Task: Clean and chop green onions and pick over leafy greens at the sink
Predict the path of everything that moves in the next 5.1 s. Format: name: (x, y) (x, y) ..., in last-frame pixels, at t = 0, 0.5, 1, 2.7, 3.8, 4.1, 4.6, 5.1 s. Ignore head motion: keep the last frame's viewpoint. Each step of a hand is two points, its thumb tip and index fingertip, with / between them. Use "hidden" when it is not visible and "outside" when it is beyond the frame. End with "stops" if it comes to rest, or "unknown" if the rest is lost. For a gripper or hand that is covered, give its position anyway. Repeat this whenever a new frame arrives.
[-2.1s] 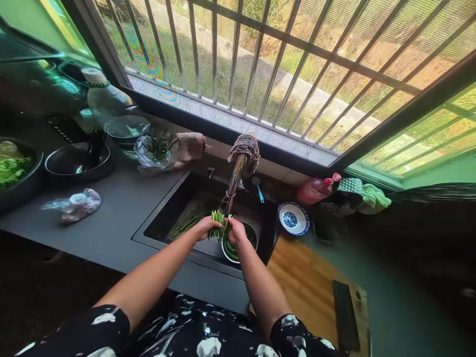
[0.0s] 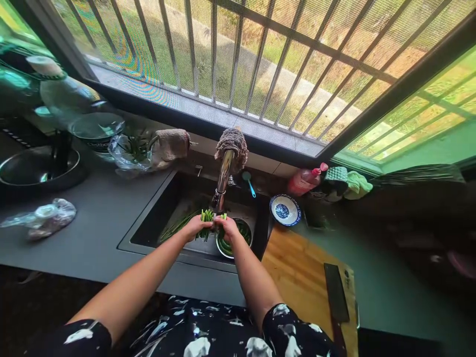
bunch of cut green onion stalks: (209, 222) (208, 223) (208, 226) (219, 224) (214, 226) stops
left hand: (216, 224)/(215, 221) (214, 224)/(215, 220) (215, 227)/(215, 223) (215, 218)/(215, 222) (210, 225)/(208, 231) (210, 225)/(209, 230) (206, 219)/(203, 214) (215, 212)/(222, 218)
right hand: (215, 217)/(217, 218) (213, 222)/(214, 219) (213, 218)/(218, 218) (217, 214)/(220, 217) (211, 216)/(213, 217) (206, 220)/(209, 219) (209, 214)/(210, 216) unknown

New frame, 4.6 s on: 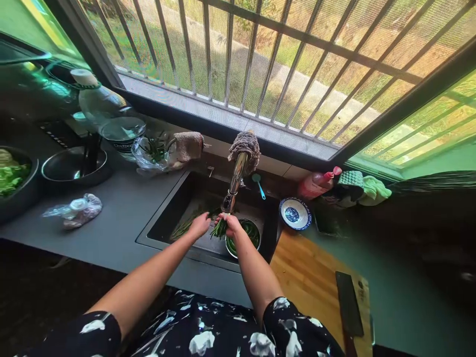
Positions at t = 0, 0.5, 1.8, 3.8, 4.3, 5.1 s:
bunch of cut green onion stalks: (220, 227) (222, 228) (219, 225) (208, 218) (337, 225) (327, 227)
left hand: (216, 219)/(213, 214) (225, 213)/(232, 218) unknown

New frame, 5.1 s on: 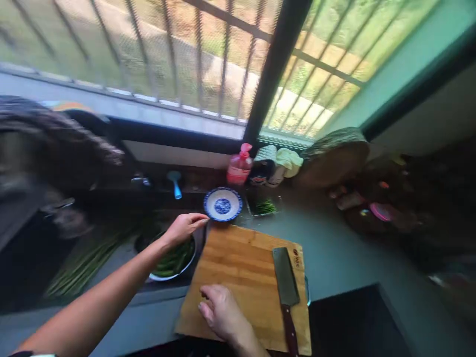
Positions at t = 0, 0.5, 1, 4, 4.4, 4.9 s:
long-stemmed leafy greens: (86, 266) (86, 266) (104, 243) (41, 269) (49, 271) (42, 275)
left hand: (209, 219)/(211, 219) outside outside (68, 245)/(75, 244) stops
right hand: (202, 307)/(198, 293) (91, 265)/(87, 261) (80, 259)/(84, 258) (29, 246)/(58, 229) (77, 240)/(79, 241) (79, 243)/(79, 248)

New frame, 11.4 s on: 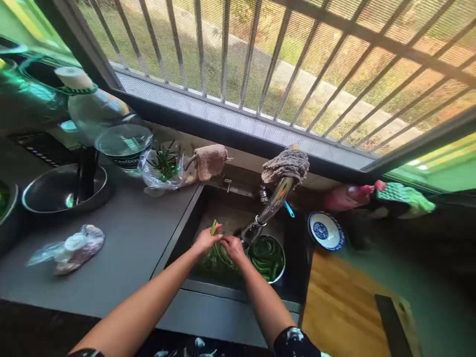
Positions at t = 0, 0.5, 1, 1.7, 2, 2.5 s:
long-stemmed leafy greens: (216, 245) (235, 256) (233, 258) (231, 259) (230, 260) (218, 238)
left hand: (224, 234)/(223, 229) (249, 245)/(244, 241) (250, 247)/(242, 245) (250, 241)/(240, 235) (250, 243)/(242, 241) (227, 218)/(227, 221)
right hand: (222, 242)/(219, 243) (236, 250)/(235, 252) (253, 228)/(248, 235) (238, 247)/(237, 248) (232, 252)/(233, 256) (218, 248)/(219, 247)

